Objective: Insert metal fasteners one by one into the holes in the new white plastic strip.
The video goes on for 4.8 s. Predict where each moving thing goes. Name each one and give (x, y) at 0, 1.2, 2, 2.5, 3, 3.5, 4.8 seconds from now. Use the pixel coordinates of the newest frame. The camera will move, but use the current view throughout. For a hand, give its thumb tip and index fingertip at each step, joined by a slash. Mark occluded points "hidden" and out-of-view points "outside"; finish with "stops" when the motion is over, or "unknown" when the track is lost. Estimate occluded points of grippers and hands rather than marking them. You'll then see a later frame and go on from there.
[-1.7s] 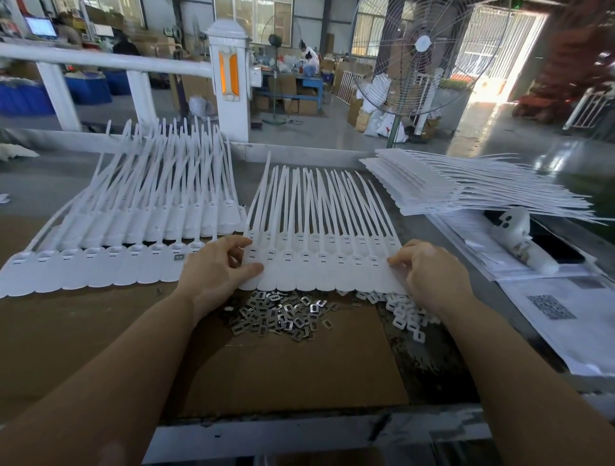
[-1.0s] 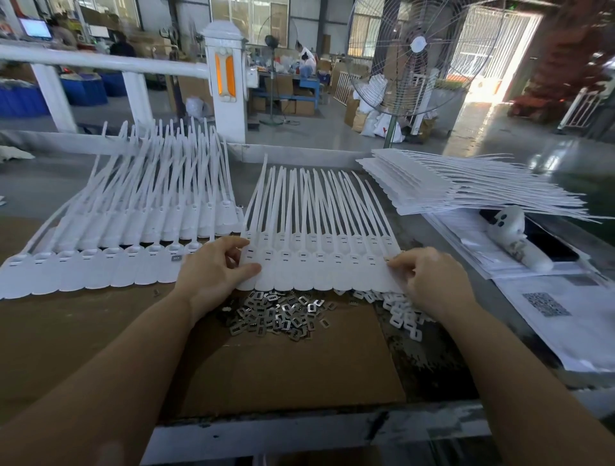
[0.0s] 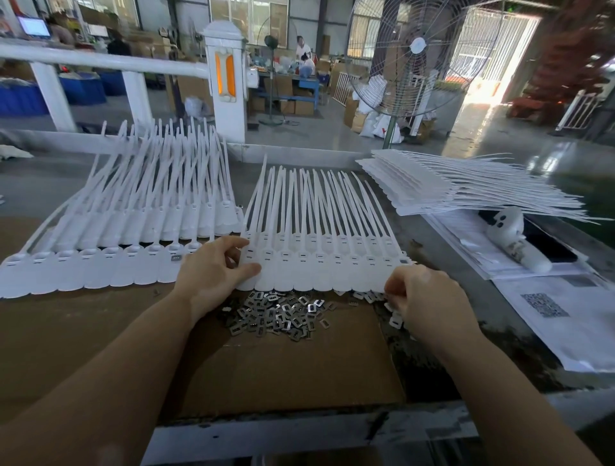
small white plastic fastener: (389, 300) (401, 255) stops
right hand: (392, 290)/(385, 288) (409, 251)/(397, 251) (411, 249)/(399, 251) (412, 251)/(401, 252) (411, 250)/(405, 249) (405, 255)/(398, 255) (420, 261)/(401, 258)

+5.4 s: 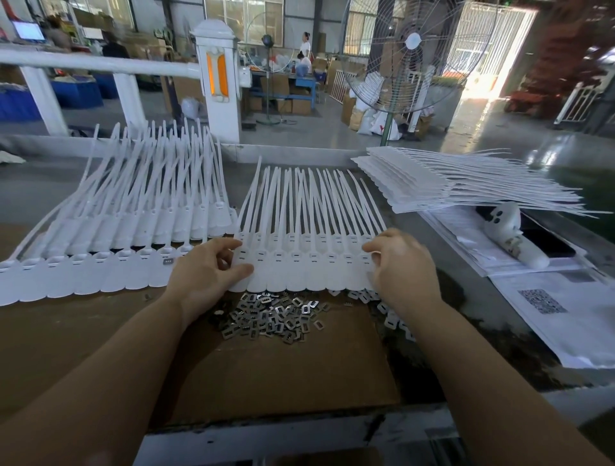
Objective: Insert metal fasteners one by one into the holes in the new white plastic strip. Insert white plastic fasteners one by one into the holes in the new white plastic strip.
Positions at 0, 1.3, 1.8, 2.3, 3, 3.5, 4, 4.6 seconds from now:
white plastic seal-tie strip: (315, 254) (315, 249) (315, 247) (317, 243) (315, 235) stops
left hand: (252, 261)/(242, 238) (261, 242)/(263, 233) (291, 282)/(300, 244) (286, 267)/(311, 236) (256, 254)/(300, 214) (265, 249)/(295, 198) (270, 247)/(299, 201) (293, 251)/(299, 223)
right hand: (381, 252)/(363, 237) (355, 278)/(345, 270) (355, 275)/(345, 268) (356, 272)/(348, 261) (356, 263)/(350, 252) (364, 254)/(355, 244) (363, 253)/(356, 245) (349, 265)/(343, 260)

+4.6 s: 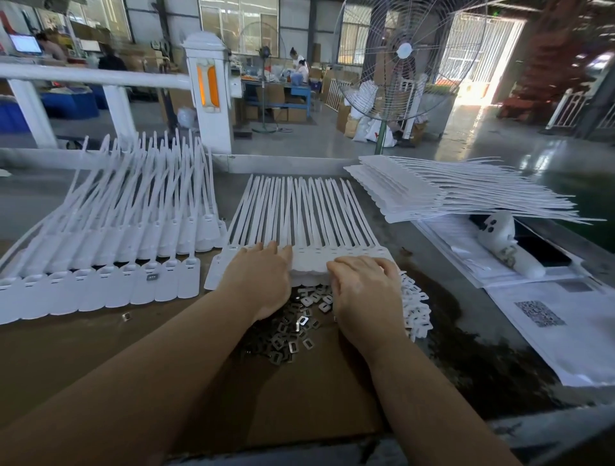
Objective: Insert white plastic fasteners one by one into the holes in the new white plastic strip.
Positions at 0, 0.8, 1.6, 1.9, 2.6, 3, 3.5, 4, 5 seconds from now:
white plastic seal-tie strip: (88, 272) (88, 272) (88, 272) (88, 272) (88, 272) (83, 272) (82, 271) (83, 271) (81, 261)
left hand: (282, 265)/(288, 235) (209, 250)/(198, 234) (193, 282)/(171, 268) (212, 284)/(211, 292) (158, 291)/(156, 251) (179, 282)/(162, 259) (217, 287)/(173, 255) (207, 285)/(167, 246) (161, 228)/(160, 241)

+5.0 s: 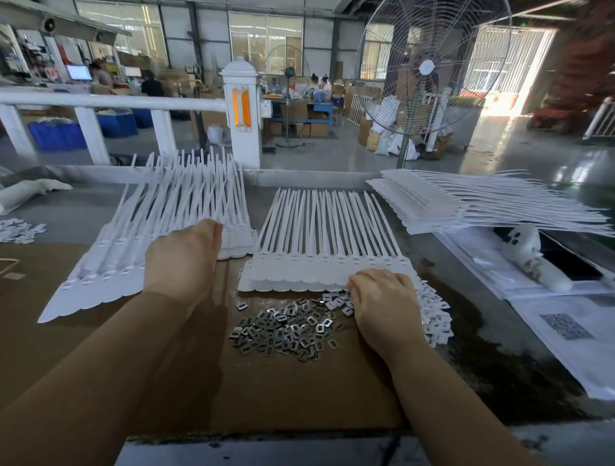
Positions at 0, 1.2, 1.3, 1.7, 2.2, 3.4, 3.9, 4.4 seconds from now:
white plastic seal-tie strip: (137, 262) (152, 269) (152, 269) (149, 278) (147, 264) (276, 249) (298, 260) (316, 262)
left hand: (203, 235)/(202, 246) (210, 267)/(187, 259) (209, 266)/(184, 260) (200, 264)/(176, 264) (187, 241)/(166, 253) (314, 235)/(291, 249) (326, 249)/(300, 260) (334, 254)/(316, 261)
right hand: (355, 288)/(355, 290) (356, 286)/(354, 290) (356, 287)/(354, 292) (356, 287)/(355, 292) (356, 286)/(355, 291) (376, 304)/(370, 290) (409, 283)/(397, 249) (409, 278)/(391, 251)

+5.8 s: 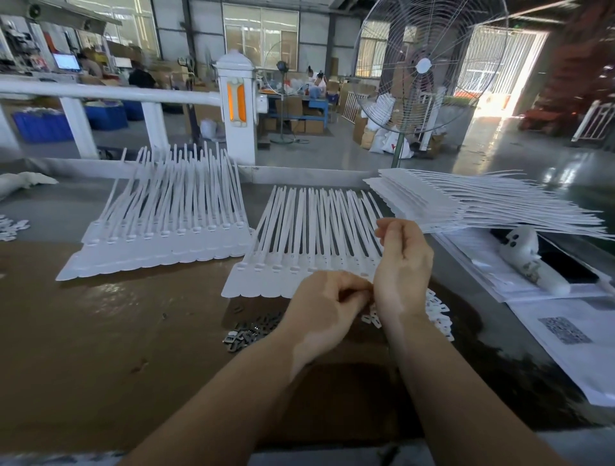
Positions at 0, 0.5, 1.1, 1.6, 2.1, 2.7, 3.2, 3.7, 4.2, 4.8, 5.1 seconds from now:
white plastic seal-tie strip: (309, 264) (324, 266) (330, 267) (331, 267) (331, 270) stops
left hand: (365, 289)/(381, 286) (237, 257)/(235, 251) (238, 265)/(245, 252) (251, 269)/(251, 251) (263, 277)/(253, 253) (261, 283)/(252, 256) stops
right hand: (395, 224)/(376, 223) (335, 280)/(330, 277) (349, 284)/(345, 278) (354, 287)/(348, 282) (357, 293)/(349, 290) (332, 297)/(324, 293) (299, 315)/(299, 312) (274, 314)/(267, 305) (273, 308)/(273, 310) (280, 304)/(275, 303) (283, 307)/(273, 298)

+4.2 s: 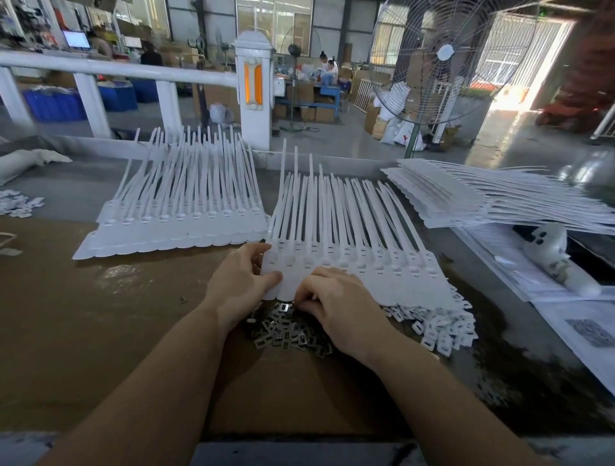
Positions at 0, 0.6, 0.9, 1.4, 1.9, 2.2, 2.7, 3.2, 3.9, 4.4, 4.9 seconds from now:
small metal fastener: hidden hidden hidden hidden hidden (300, 308) (305, 297) (300, 270) (274, 252) stops
right hand: (293, 297)/(293, 298) (301, 293)/(296, 291) (304, 295)/(294, 286) (305, 293)/(295, 289) (297, 303)/(290, 294) (298, 305)/(293, 303) (304, 297)/(296, 291) (302, 268)/(297, 266) (278, 246)/(270, 252) (281, 245)/(274, 241) (293, 276)/(282, 275)

